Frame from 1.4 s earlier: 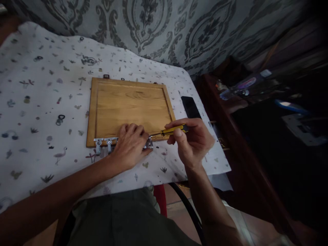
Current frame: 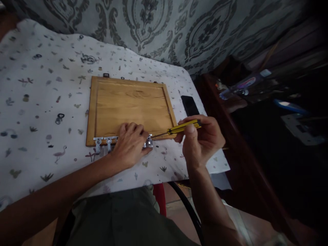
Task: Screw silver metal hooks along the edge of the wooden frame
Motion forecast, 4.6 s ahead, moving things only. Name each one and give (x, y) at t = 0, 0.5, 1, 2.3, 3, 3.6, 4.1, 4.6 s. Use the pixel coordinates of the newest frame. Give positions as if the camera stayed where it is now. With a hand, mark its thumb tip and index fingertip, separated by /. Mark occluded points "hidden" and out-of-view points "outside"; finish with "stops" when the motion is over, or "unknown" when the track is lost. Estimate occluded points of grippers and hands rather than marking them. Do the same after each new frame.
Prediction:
yellow and black screwdriver: (176, 129) (172, 130) (169, 132) (170, 132) (173, 129) stops
right hand: (187, 124)/(185, 121) (178, 125)/(180, 124) (176, 131)/(171, 119) (170, 127)/(176, 128) (180, 122)/(182, 125) (174, 122)/(174, 123) stops

